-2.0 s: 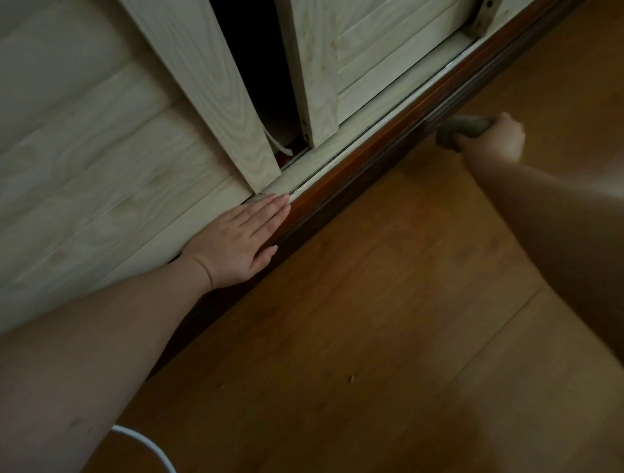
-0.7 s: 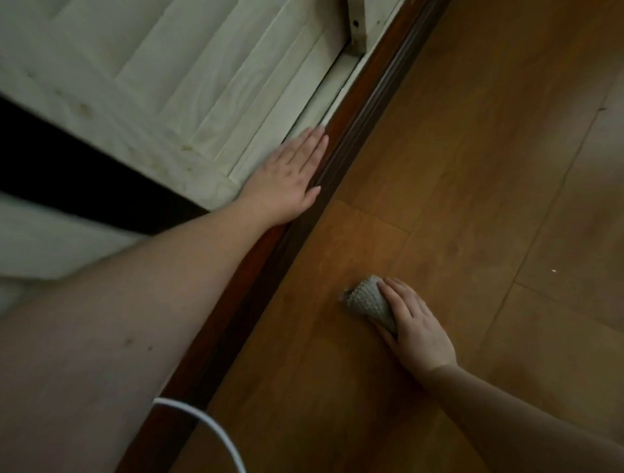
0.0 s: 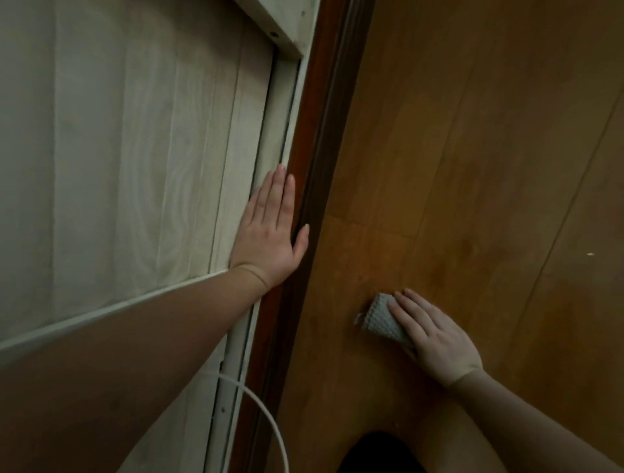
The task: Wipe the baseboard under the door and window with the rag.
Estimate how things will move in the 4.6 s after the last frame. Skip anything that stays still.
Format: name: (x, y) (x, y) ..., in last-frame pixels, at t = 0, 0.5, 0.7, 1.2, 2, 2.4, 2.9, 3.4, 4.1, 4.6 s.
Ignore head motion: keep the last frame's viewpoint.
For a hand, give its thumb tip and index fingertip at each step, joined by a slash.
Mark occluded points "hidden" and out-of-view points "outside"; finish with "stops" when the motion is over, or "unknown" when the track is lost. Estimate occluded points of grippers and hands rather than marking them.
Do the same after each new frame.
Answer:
gray waffle-weave rag: (386, 319) (386, 316) (381, 308) (333, 219) (350, 182) (325, 227) (363, 50) (325, 243) (327, 165) outside
left hand: (306, 223)/(286, 175) (295, 219)/(284, 175) (293, 221)/(284, 177) (295, 221)/(285, 176) (295, 224)/(286, 177) (295, 223)/(285, 176) (297, 224)/(287, 178) stops
right hand: (399, 335)/(394, 296) (403, 336)/(395, 295) (385, 325)/(388, 287) (346, 223)/(335, 195) (345, 198)/(356, 163) (327, 241)/(334, 207) (363, 63)/(376, 27) (325, 256)/(328, 222) (327, 179)/(328, 144) outside

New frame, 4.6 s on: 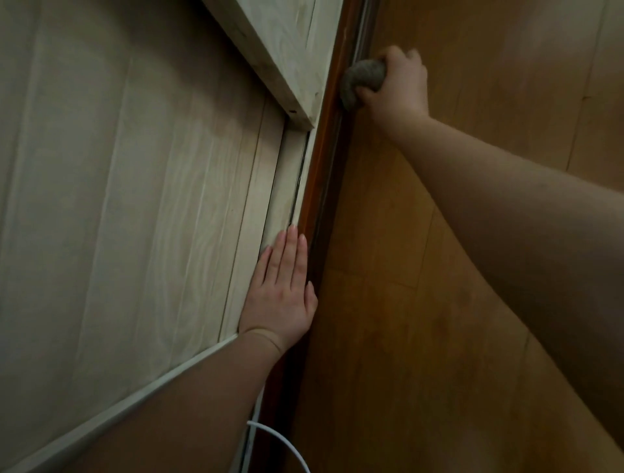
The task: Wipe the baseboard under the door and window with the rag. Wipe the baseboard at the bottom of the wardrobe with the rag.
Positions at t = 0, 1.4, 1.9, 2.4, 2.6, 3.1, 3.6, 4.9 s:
gray waffle-weave rag: (362, 79) (396, 274) outside hidden hidden hidden hidden hidden
left hand: (311, 281)/(298, 235) (311, 283)/(296, 234) (311, 331)/(282, 273) unknown
right hand: (362, 84)/(374, 54) (401, 290)/(409, 253) outside unknown

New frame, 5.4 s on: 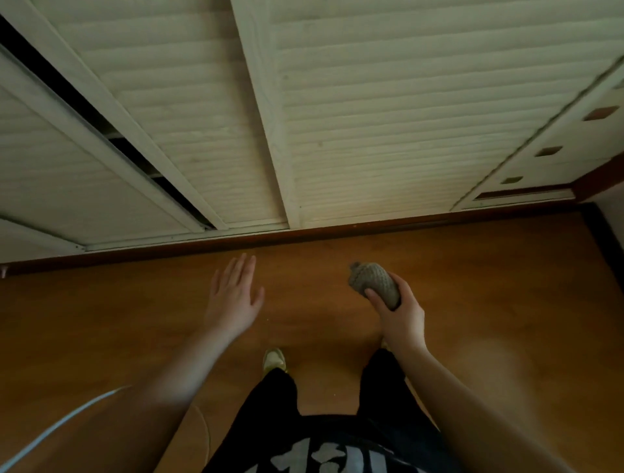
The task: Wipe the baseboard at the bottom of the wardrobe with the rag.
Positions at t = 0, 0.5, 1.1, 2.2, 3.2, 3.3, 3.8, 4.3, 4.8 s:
gray waffle-weave rag: (374, 283) (391, 248) (334, 263) (305, 245) (371, 239) (368, 241) (303, 244) (352, 238) (353, 240)
left hand: (262, 285)/(250, 254) (316, 278)/(298, 258) (311, 289)/(300, 267) (321, 293)/(309, 265) stops
right hand: (370, 288)/(387, 270) (386, 255)/(396, 241) (332, 266)/(338, 257) (302, 248)/(310, 243) (368, 242)/(377, 238) (365, 245)/(376, 243) (303, 248)/(308, 241) (350, 242)/(357, 235) (349, 244)/(358, 239)

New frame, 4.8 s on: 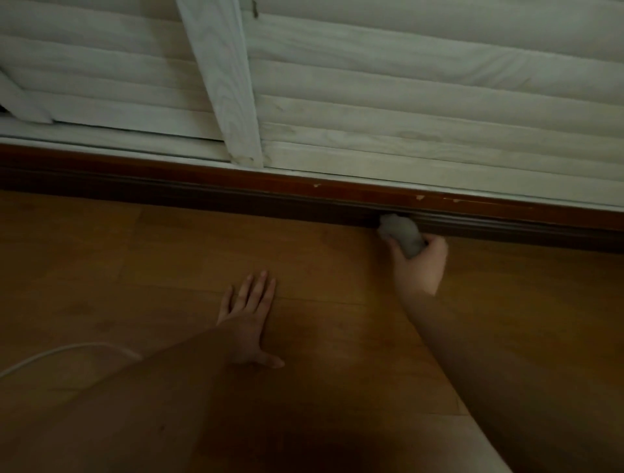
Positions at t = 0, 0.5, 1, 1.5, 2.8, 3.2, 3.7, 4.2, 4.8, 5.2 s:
gray waffle-weave rag: (402, 233) (270, 199) (389, 213) (461, 224) (531, 322) (523, 322) (525, 321) (463, 248) (485, 248) (585, 258)
left hand: (286, 366)/(271, 276) (290, 365)/(271, 276) (286, 367)/(271, 276) (284, 367)/(273, 277) (447, 350)/(444, 265) (452, 344)/(445, 264) (444, 351)/(449, 265) (436, 345)/(433, 266) (444, 344)/(433, 262) (445, 346)/(429, 263)
right hand: (390, 241)/(416, 235) (261, 205)/(286, 198) (380, 220)/(403, 209) (454, 233)/(480, 219) (524, 327)/(547, 324) (524, 331)/(542, 327) (519, 330)/(542, 327) (464, 253)/(474, 248) (484, 253)/(498, 246) (578, 265)/(602, 261)

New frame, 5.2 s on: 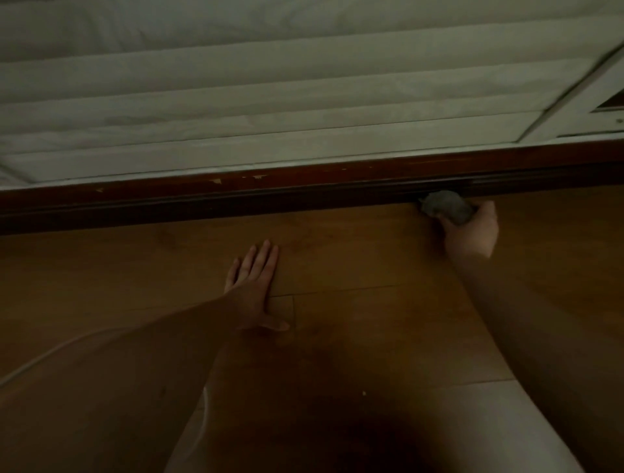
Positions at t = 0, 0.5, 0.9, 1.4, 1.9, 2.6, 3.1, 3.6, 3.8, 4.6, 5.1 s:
gray waffle-weave rag: (448, 207) (283, 228) (344, 210) (483, 198) (245, 209) (457, 182) (546, 205) (606, 267) (613, 287) (514, 206) (603, 199)
left hand: (292, 329)/(274, 244) (289, 328)/(273, 244) (291, 329)/(274, 245) (290, 329)/(274, 245) (289, 324)/(274, 252) (292, 329)/(273, 244) (300, 310)/(272, 239) (442, 284)/(452, 242) (472, 273)/(493, 238) (459, 254)/(477, 226) (458, 253)/(477, 226)
right hand: (439, 216)/(466, 207) (282, 237)/(305, 222) (344, 221)/(361, 205) (469, 209)/(501, 202) (239, 216)/(265, 206) (447, 188)/(474, 180) (539, 214)/(572, 211) (594, 273)/outside (604, 289)/outside (508, 214)/(526, 200) (596, 207)/(616, 193)

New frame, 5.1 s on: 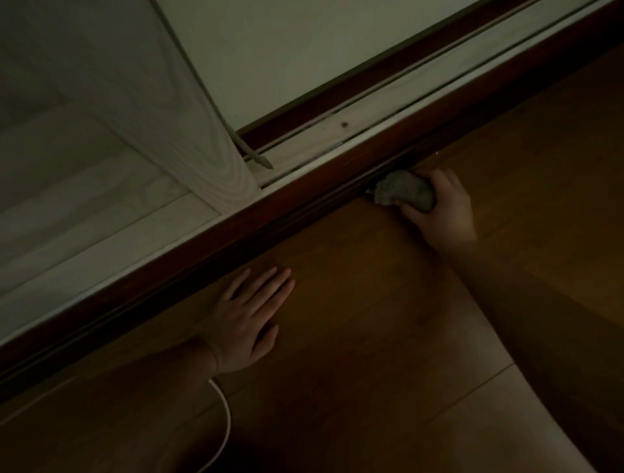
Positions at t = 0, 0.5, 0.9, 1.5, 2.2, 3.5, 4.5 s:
gray waffle-weave rag: (404, 190) (293, 260) (320, 233) (413, 189) (339, 208) (439, 218) (432, 217)
left hand: (276, 323)/(288, 279) (274, 326)/(282, 286) (277, 323)/(288, 277) (275, 324)/(286, 278) (275, 325)/(287, 278) (273, 322)/(285, 279) (459, 119)/(478, 57)
right hand: (399, 203)/(414, 177) (282, 271)/(304, 242) (316, 245)/(324, 214) (403, 195)/(428, 177) (333, 219)/(349, 189) (435, 227)/(459, 207) (427, 236)/(458, 208)

